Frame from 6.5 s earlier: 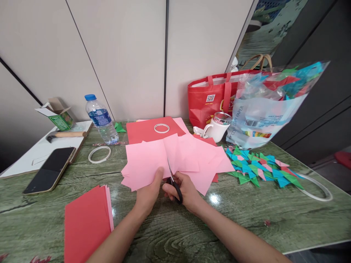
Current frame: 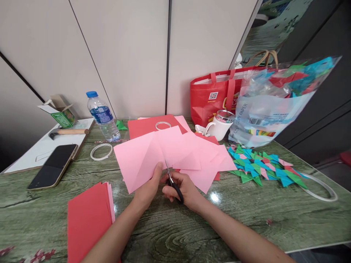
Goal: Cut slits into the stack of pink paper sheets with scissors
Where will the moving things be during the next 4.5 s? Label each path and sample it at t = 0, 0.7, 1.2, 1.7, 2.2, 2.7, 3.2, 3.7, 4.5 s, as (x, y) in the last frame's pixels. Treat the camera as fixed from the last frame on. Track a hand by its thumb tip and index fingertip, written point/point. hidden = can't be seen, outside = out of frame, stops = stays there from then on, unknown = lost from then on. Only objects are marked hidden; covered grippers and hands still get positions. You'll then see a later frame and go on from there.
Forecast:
pink paper sheet: (143, 159) (144, 158) (146, 161) (147, 161) (146, 161) (149, 161) (149, 161) (149, 162) (153, 163)
left hand: (160, 163)/(156, 162) (160, 164)/(158, 162) (163, 166)/(164, 169) (164, 167)/(166, 171) (163, 167)/(164, 172) (160, 164)/(152, 160) (159, 164)/(153, 161) (159, 164)/(156, 162) (164, 168)/(164, 169)

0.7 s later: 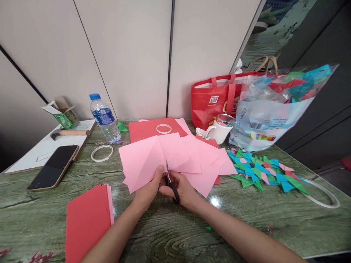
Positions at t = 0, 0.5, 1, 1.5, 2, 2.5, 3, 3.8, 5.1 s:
pink paper sheet: (145, 161) (147, 163) (148, 164) (147, 163) (150, 163) (150, 163) (150, 164) (154, 166) (154, 166)
left hand: (161, 166)/(158, 165) (164, 169)/(165, 172) (165, 170)/(167, 174) (164, 170)/(165, 174) (160, 166)/(153, 163) (160, 167)/(154, 163) (160, 167)/(156, 165) (164, 170)/(164, 172) (165, 171)/(164, 173)
right hand: (160, 192)/(162, 183) (162, 196)/(166, 185) (162, 192)/(164, 185) (162, 191)/(164, 185) (162, 193)/(166, 186) (163, 192)/(167, 187) (162, 189)/(164, 184) (163, 189)/(168, 189) (164, 186)/(168, 189)

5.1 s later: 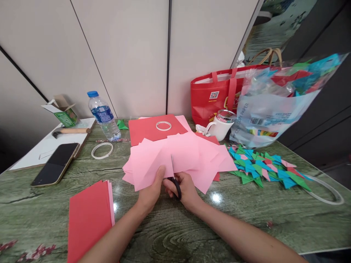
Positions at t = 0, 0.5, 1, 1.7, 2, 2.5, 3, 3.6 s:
black-handled scissors: (175, 180) (174, 177) (177, 174) (180, 173) (181, 172) (180, 173) (182, 174) (183, 175)
pink paper sheet: (152, 162) (150, 160) (144, 157) (155, 160) (161, 152) (154, 148) (162, 152) (163, 153)
left hand: (163, 167)/(162, 170) (159, 165)/(157, 161) (155, 160)/(154, 152) (164, 167)/(161, 159) (153, 156)/(154, 151) (154, 158)/(153, 151) (158, 161)/(158, 157) (159, 163)/(159, 159)
right hand: (162, 182)/(166, 185) (163, 180)/(164, 179) (168, 173)/(168, 171) (169, 173)/(173, 169) (171, 172)/(174, 173) (170, 172)/(172, 168) (169, 172)/(172, 168) (170, 171)/(173, 172)

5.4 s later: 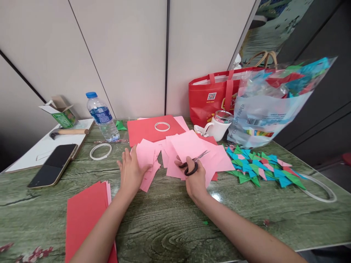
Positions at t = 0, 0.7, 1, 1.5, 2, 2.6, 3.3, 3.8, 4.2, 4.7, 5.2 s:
black-handled scissors: (192, 163) (185, 169) (182, 168) (185, 168) (188, 167) (189, 167) (188, 166) (188, 164) (187, 165) (176, 172) (164, 187)
pink paper sheet: (188, 147) (183, 152) (181, 151) (168, 160) (169, 163) (170, 166) (161, 154) (161, 155) (158, 157) (139, 147) (139, 151)
left hand: (150, 163)/(137, 146) (153, 164)/(133, 145) (151, 157)/(132, 141) (167, 170)/(151, 145) (164, 168)/(159, 149) (163, 169)/(164, 162) (148, 155)/(150, 150) (158, 161)/(158, 152) (162, 165)/(159, 154) (148, 154)/(141, 145) (149, 159)/(150, 157)
right hand: (187, 157)/(187, 161) (178, 164)/(177, 167) (176, 163)/(175, 163) (175, 166)/(176, 164) (179, 164)/(179, 161) (180, 162)/(181, 167) (177, 165)/(180, 161) (181, 163)/(185, 153) (181, 163)/(184, 153) (169, 172)/(167, 165) (155, 195)/(153, 187)

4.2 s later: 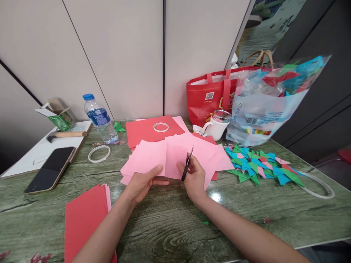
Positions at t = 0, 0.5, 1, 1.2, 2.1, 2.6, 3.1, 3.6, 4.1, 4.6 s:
black-handled scissors: (187, 165) (176, 173) (164, 189) (166, 187) (167, 185) stops
pink paper sheet: (157, 158) (138, 149) (138, 152) (143, 155) (145, 155) stops
left hand: (161, 166)/(159, 155) (147, 156)/(139, 146) (148, 160)/(149, 158) (151, 161)/(151, 160) (152, 162)/(149, 160) (151, 162)/(147, 160) (151, 162)/(152, 163) (151, 162)/(153, 165) (152, 164)/(147, 160) (152, 163)/(151, 164)
right hand: (180, 164)/(184, 154) (168, 173)/(167, 166) (155, 197)/(153, 189) (157, 193)/(154, 184) (158, 195)/(155, 182) (159, 194)/(156, 182) (157, 192)/(157, 184) stops

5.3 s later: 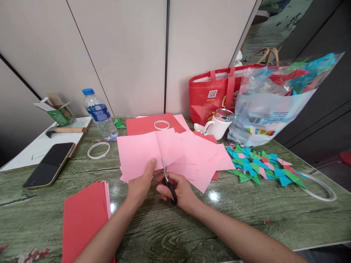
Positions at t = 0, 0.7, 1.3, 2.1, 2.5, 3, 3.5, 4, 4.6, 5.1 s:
pink paper sheet: (146, 153) (149, 156) (149, 156) (149, 156) (149, 156) (151, 158) (151, 158) (151, 158) stops
left hand: (153, 159)/(151, 160) (154, 162)/(147, 158) (153, 162)/(148, 159) (155, 163)/(153, 162) (155, 163)/(153, 161) (157, 164)/(151, 158) (156, 164)/(151, 158) (157, 164)/(151, 158) (157, 164)/(154, 161) (161, 166)/(162, 170)
right hand: (156, 187)/(158, 184) (157, 191)/(162, 182) (157, 188)/(159, 182) (157, 187)/(158, 180) (157, 186)/(159, 180) (158, 187)/(163, 176) (158, 185)/(163, 177) (158, 184)/(162, 175) (158, 183)/(164, 175) (159, 183)/(166, 178)

